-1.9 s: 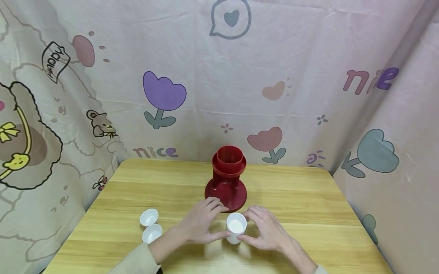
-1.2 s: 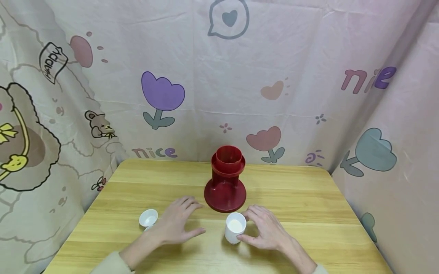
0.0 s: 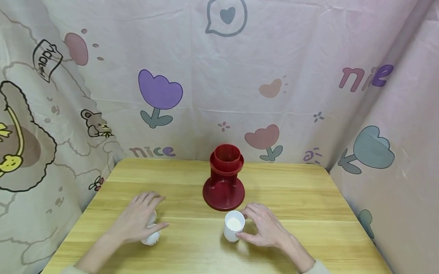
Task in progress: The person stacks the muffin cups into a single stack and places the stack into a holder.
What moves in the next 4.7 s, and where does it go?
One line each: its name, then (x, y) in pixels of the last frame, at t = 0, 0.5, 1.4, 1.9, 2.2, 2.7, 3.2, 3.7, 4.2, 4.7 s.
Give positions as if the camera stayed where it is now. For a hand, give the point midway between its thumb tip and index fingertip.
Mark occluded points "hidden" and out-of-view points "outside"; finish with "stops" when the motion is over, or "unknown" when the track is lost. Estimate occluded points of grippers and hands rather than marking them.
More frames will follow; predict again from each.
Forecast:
white muffin cup: (150, 218) (150, 218) (150, 218) (147, 217) (149, 217) (153, 215) (155, 214) (160, 213) (167, 213) (177, 213)
left hand: (161, 213) (149, 212) (141, 218) (138, 223) (142, 222) (146, 219) (149, 218) (155, 215) (164, 215) (174, 217)

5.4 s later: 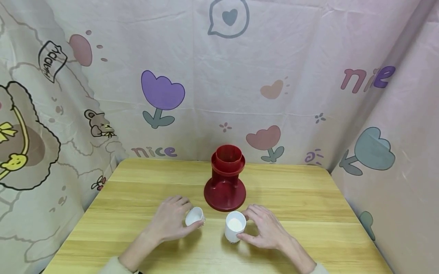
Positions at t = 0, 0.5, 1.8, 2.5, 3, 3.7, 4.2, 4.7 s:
white muffin cup: (195, 217) (207, 217) (228, 216) (233, 219) (235, 220) stops
left hand: (193, 220) (206, 220) (227, 221) (232, 225) stops

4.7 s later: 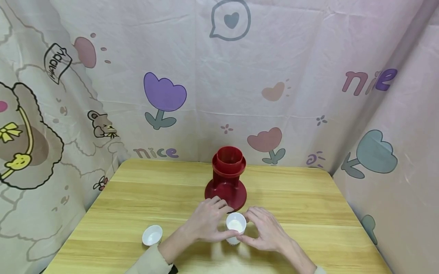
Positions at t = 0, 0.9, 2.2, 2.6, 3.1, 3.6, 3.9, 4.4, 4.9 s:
white muffin cup: (152, 236) (152, 236) (152, 236) (152, 236) (153, 235) (154, 234) (158, 235) (170, 235) (180, 233)
left hand: (232, 226) (200, 225) (151, 233) (146, 237) (147, 239) (149, 240) (154, 240) (166, 239) (176, 237)

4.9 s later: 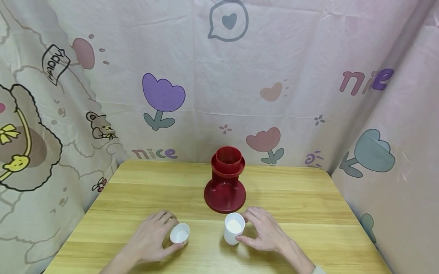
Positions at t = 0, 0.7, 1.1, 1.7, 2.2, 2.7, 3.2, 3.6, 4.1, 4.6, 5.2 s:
white muffin cup: (180, 234) (192, 233) (200, 231) (207, 227) (212, 223) (217, 220) (226, 219) (232, 219) (234, 223) (234, 224) hidden
left hand: (176, 238) (188, 237) (197, 234) (204, 230) (210, 225) (214, 224) (223, 223) (229, 223) (231, 227) (231, 228) (228, 231)

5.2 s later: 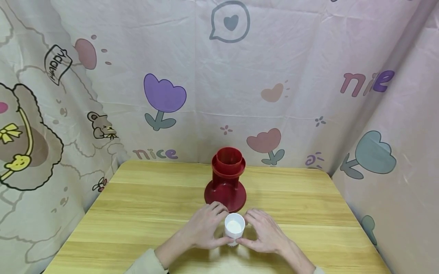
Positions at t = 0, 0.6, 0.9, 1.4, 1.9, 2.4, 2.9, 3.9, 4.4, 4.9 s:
stack of white muffin cups: (234, 228) (235, 228) (234, 229) (234, 229) (235, 227) (236, 219) (236, 212) (236, 195) (235, 181) (236, 167)
left hand: (229, 232) (227, 233) (227, 234) (226, 234) (227, 232) (227, 226) (226, 219) (226, 202) (225, 187) (225, 173)
right hand: (234, 235) (232, 237) (232, 238) (231, 238) (233, 234) (235, 227) (234, 220) (235, 204) (235, 188) (236, 174)

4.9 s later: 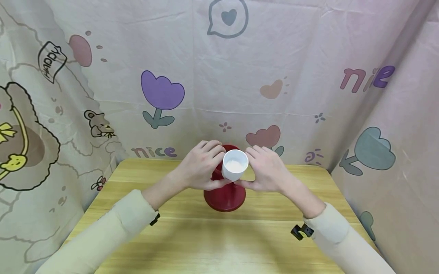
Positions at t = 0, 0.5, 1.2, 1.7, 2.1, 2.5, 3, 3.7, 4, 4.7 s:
stack of white muffin cups: (235, 165) (235, 152) (232, 142) (232, 142) (230, 143) (230, 145) (230, 146) (230, 148) stops
left hand: (223, 171) (223, 159) (220, 149) (220, 149) (219, 151) (220, 152) (220, 153) stops
right hand: (235, 173) (236, 160) (234, 150) (232, 151) (231, 154) (232, 156) stops

